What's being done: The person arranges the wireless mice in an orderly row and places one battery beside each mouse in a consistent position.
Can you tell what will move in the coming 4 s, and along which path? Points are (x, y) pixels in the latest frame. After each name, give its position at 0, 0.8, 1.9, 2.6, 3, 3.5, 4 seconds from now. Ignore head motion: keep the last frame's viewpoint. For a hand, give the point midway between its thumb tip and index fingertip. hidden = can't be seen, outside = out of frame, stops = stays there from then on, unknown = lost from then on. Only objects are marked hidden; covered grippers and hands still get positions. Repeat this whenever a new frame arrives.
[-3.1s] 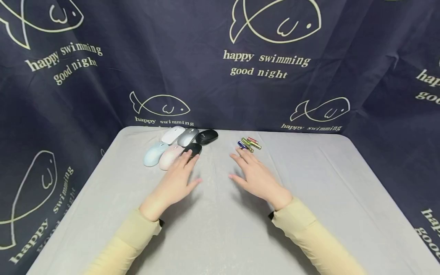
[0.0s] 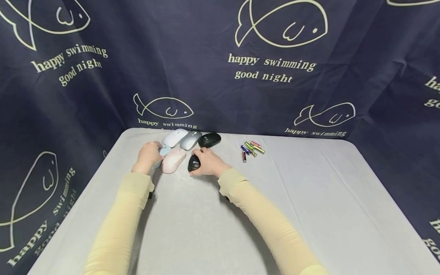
black wireless mouse: (195, 162) (202, 164) (204, 172) stops
right hand: (194, 165) (201, 167) (203, 176) (203, 176) (203, 176) (201, 171) (203, 157)

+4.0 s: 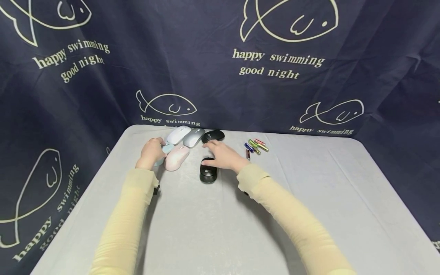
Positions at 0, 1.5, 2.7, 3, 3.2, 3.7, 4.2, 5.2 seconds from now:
black wireless mouse: (213, 136) (211, 137) (210, 140) (210, 140) (210, 141) (217, 141) (221, 138) (234, 144)
right hand: (206, 155) (212, 137) (210, 142) (210, 141) (211, 142) (218, 143) (221, 140) (233, 148)

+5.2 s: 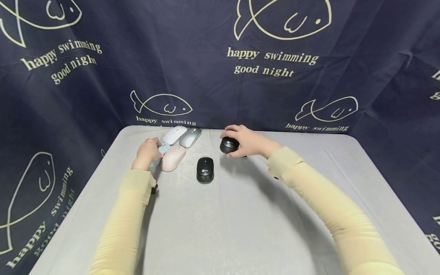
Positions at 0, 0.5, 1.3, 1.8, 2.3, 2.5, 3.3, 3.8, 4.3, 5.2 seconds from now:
black wireless mouse: (230, 144) (234, 157) (240, 170) stops
right hand: (229, 148) (235, 162) (241, 176) (242, 178) (241, 177) (240, 177) (238, 175) (223, 163) (202, 155) (178, 155)

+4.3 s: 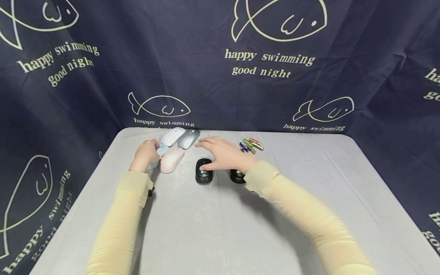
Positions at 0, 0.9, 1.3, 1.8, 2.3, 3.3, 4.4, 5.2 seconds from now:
pink wireless mouse: (171, 160) (171, 160) (168, 161) (167, 161) (166, 161) (170, 164) (192, 156) (226, 148)
right hand: (201, 157) (177, 156) (169, 158) (167, 159) (167, 160) (171, 166) (190, 158) (225, 149)

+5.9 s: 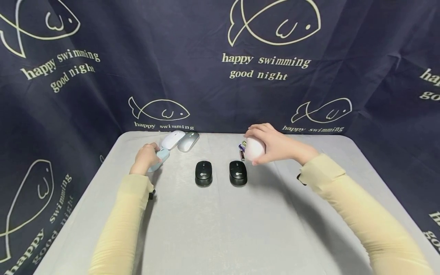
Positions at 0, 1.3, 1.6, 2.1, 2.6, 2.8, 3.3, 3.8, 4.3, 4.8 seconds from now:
pink wireless mouse: (254, 149) (269, 171) stops
right hand: (254, 151) (270, 175) (271, 175) (272, 177) (270, 175) (271, 169) stops

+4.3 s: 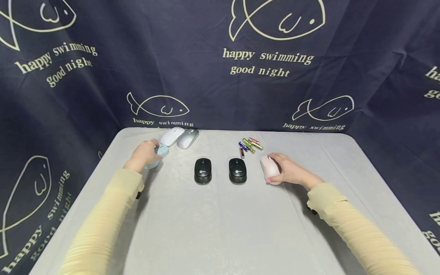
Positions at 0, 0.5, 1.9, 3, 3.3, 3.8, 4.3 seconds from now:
light blue wireless mouse: (159, 155) (158, 155) (175, 175) (198, 203) (200, 207) stops
left hand: (162, 152) (162, 153) (182, 169) (202, 197) (204, 200) (207, 201) (210, 213)

